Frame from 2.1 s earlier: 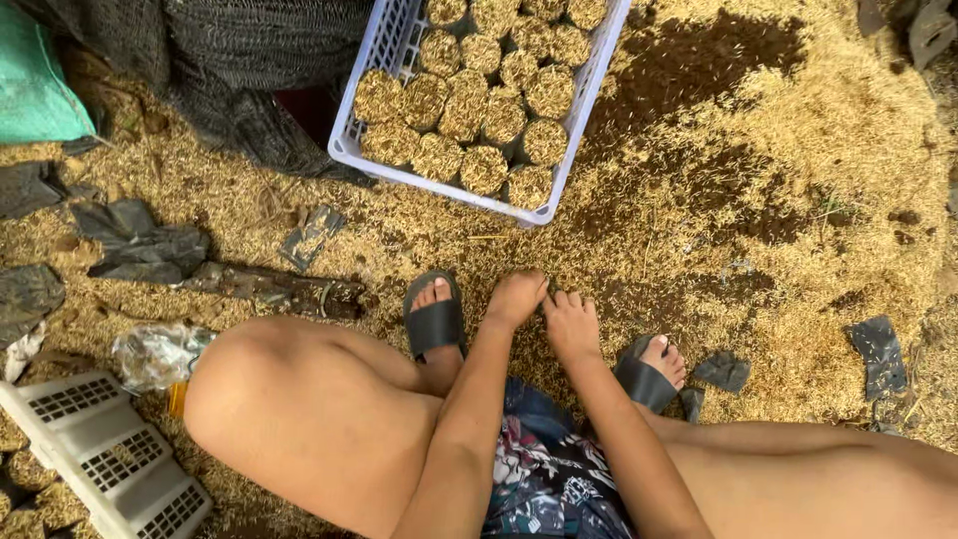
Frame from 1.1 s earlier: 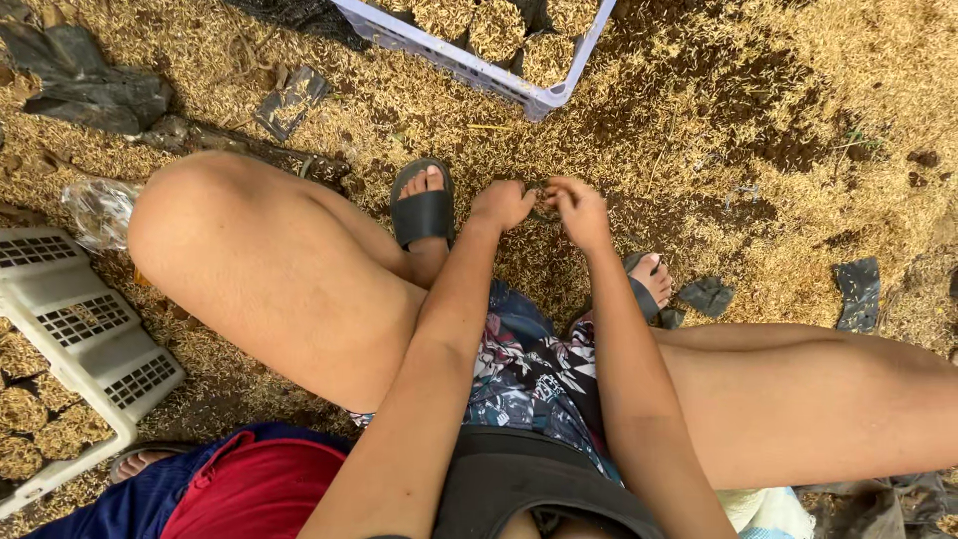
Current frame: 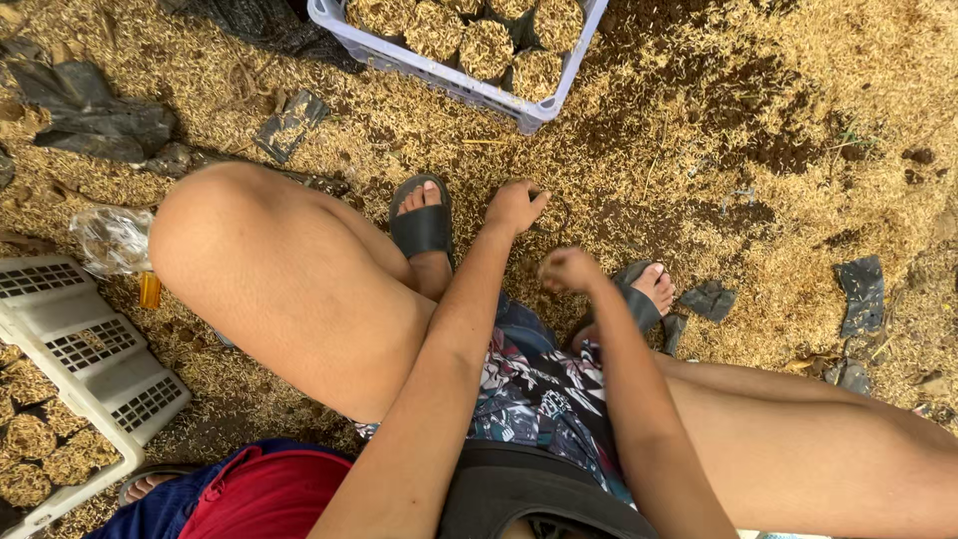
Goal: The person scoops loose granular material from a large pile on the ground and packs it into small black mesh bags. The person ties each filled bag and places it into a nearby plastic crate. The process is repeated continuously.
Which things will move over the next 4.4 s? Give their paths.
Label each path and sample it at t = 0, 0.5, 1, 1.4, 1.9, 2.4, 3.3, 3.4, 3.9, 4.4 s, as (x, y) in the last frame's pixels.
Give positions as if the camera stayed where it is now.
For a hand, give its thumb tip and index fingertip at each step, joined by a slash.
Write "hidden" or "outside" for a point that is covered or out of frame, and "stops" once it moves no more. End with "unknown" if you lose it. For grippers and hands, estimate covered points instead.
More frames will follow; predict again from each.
small black planting bag: (536, 201) (546, 216) (575, 186) outside outside outside stops
small black planting bag: (707, 299) (707, 299) (707, 299) (707, 299) (707, 299) (707, 299) (766, 298) (719, 209) (622, 183) (627, 154)
left hand: (551, 194)/(536, 191) (534, 202)/(522, 197) (550, 157)/(542, 166) outside outside outside (674, 86)/(686, 70) (654, 115)/(656, 98) (658, 179)/(648, 160) (635, 137)/(632, 122)
right hand: (545, 273)/(544, 275) (559, 224)/(556, 198) (626, 182)/(643, 161) (634, 204)/(644, 195) (617, 213)/(626, 204) (662, 233)/(673, 229) (770, 305)/(768, 305) (748, 224)/(748, 222) (662, 171)/(662, 178) (674, 161)/(684, 159)

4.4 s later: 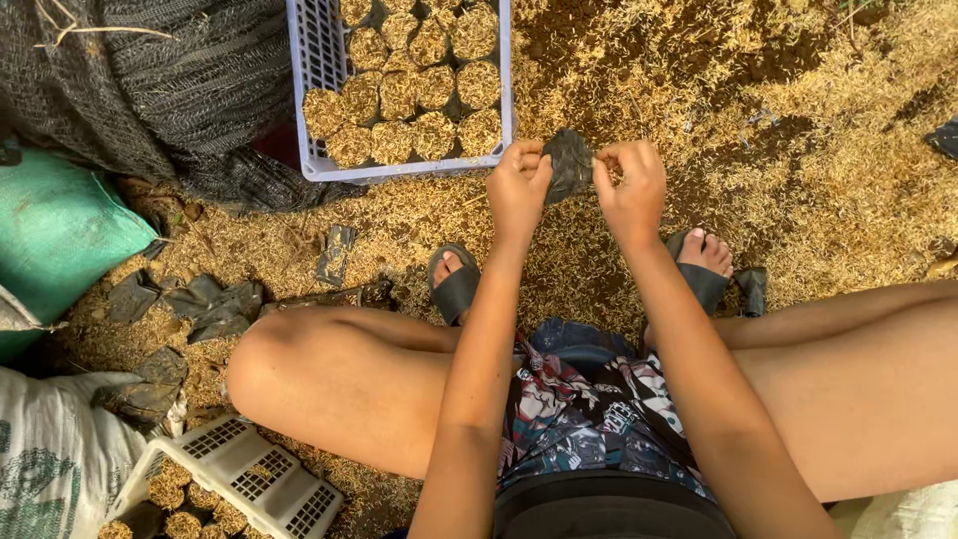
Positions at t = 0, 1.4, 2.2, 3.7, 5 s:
small black planting bag: (567, 165) (539, 211) (440, 207) (503, 210) (488, 227)
left hand: (548, 158)/(541, 146) (518, 213)/(515, 210) (418, 207)/(415, 196) (485, 213)/(486, 193) (478, 223)/(476, 197)
right hand: (590, 163)/(599, 156) (548, 218)/(548, 209) (504, 267)/(499, 260) (519, 184)/(524, 172) (608, 129)/(660, 119)

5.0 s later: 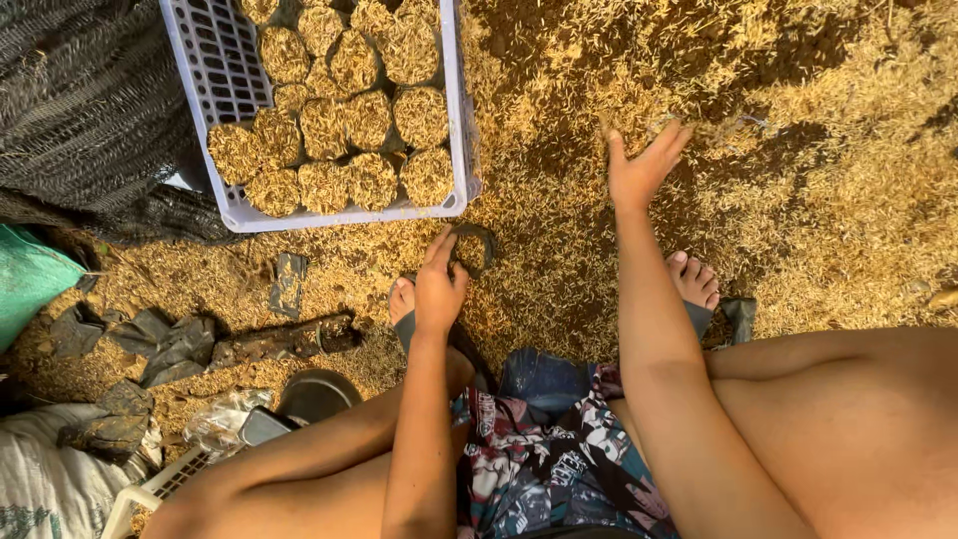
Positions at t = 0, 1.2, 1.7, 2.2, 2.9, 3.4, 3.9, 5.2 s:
small black planting bag: (472, 249) (467, 250) (470, 237) (463, 242) (497, 212) (465, 237) (484, 204) (450, 218)
light blue string scrap: (733, 123) (585, 156) (581, 166) (525, 218) hidden hidden hidden hidden
left hand: (456, 263)/(452, 231) (451, 265)/(449, 234) (456, 254)/(455, 221) (449, 256)/(447, 223) (482, 224)/(489, 194) (449, 243)/(452, 230) (467, 213)/(475, 197) (432, 228)/(434, 200)
right hand: (614, 130)/(680, 118) (552, 180)/(577, 158) (585, 165)/(588, 163) (537, 248)/(536, 233) outside unknown

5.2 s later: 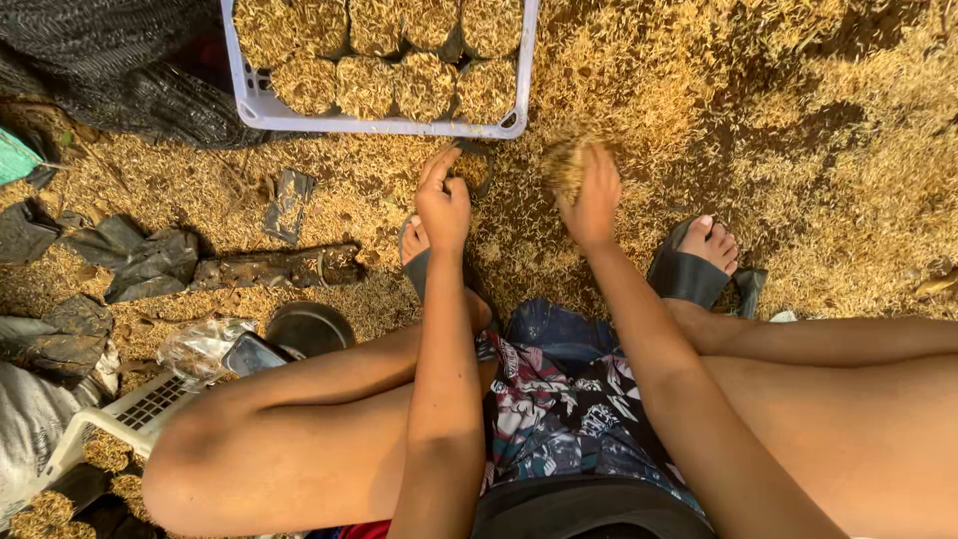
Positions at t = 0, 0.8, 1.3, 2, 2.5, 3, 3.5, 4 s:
small black planting bag: (470, 169) (438, 183) (448, 176) (492, 166) (464, 180) (485, 191) (534, 196) (549, 194)
left hand: (450, 178)/(456, 147) (423, 180)/(433, 145) (443, 177)/(454, 147) (482, 180)/(493, 149) (454, 192)/(461, 161) (478, 199)/(488, 166) (528, 218)/(533, 181) (532, 211)/(543, 182)
right hand: (560, 187)/(590, 147) (533, 175)/(541, 172) (565, 161)/(558, 119) (612, 170)/(651, 179) (615, 112)/(646, 96) (543, 190)/(542, 143) (602, 167)/(628, 136) (588, 195)/(603, 175)

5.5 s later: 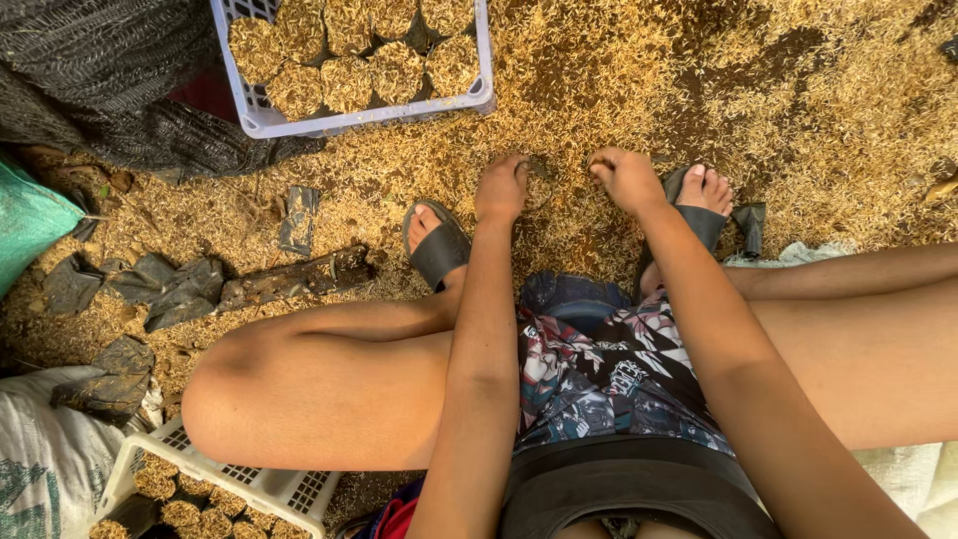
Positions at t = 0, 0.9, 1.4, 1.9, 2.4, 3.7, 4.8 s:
small black planting bag: (536, 178) (531, 192) (530, 197) (526, 190) (533, 187) (517, 199) (532, 198)
left hand: (524, 167)/(523, 160) (526, 166)/(522, 161) (436, 165)/(439, 157) (523, 196)/(516, 215) (532, 183)/(510, 179) (519, 189)/(500, 185) (522, 202)/(500, 215)
right hand: (592, 167)/(593, 165) (582, 187)/(629, 164) (576, 200)/(583, 195) (562, 196)/(545, 173) (532, 190)/(565, 200) (577, 184)/(603, 183) (568, 187)/(570, 173)

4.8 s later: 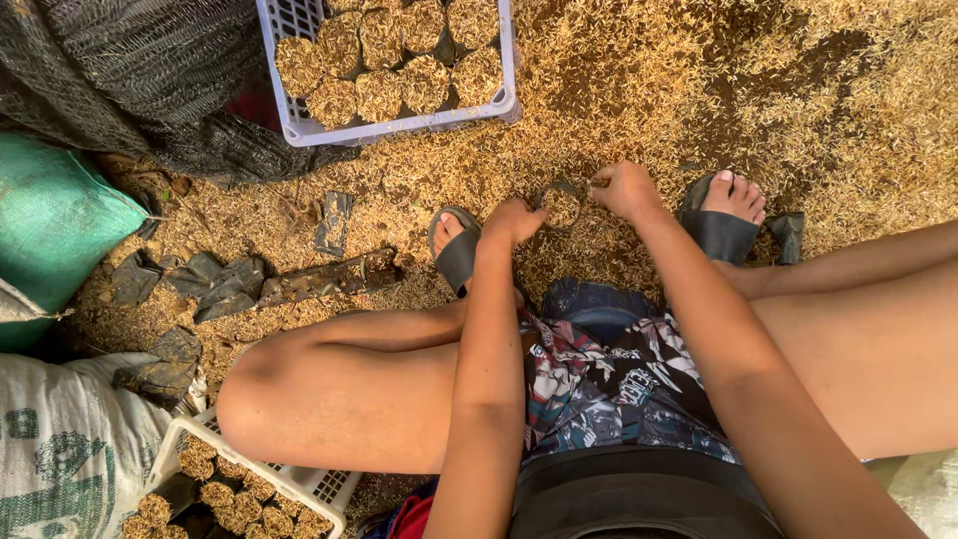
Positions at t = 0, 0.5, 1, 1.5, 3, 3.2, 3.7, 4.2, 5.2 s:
small black planting bag: (558, 205) (549, 204) (560, 192) (550, 195) (514, 190) (530, 182) (562, 183) (573, 177) (564, 188)
left hand: (546, 210)/(525, 222) (540, 210)/(522, 215) (549, 206)/(543, 208) (546, 198)/(539, 166) (500, 168)/(508, 161) (510, 166)/(517, 160) (541, 169)/(544, 159) (560, 172)/(554, 149) (564, 164)/(550, 177)
right hand: (594, 195)/(596, 180) (583, 221)/(554, 189) (568, 234)/(556, 201) (557, 256)/(554, 207) (571, 204)/(549, 171) (581, 222)/(555, 205) (570, 187)/(570, 165) (584, 192)/(596, 146) (592, 221)/(569, 175)

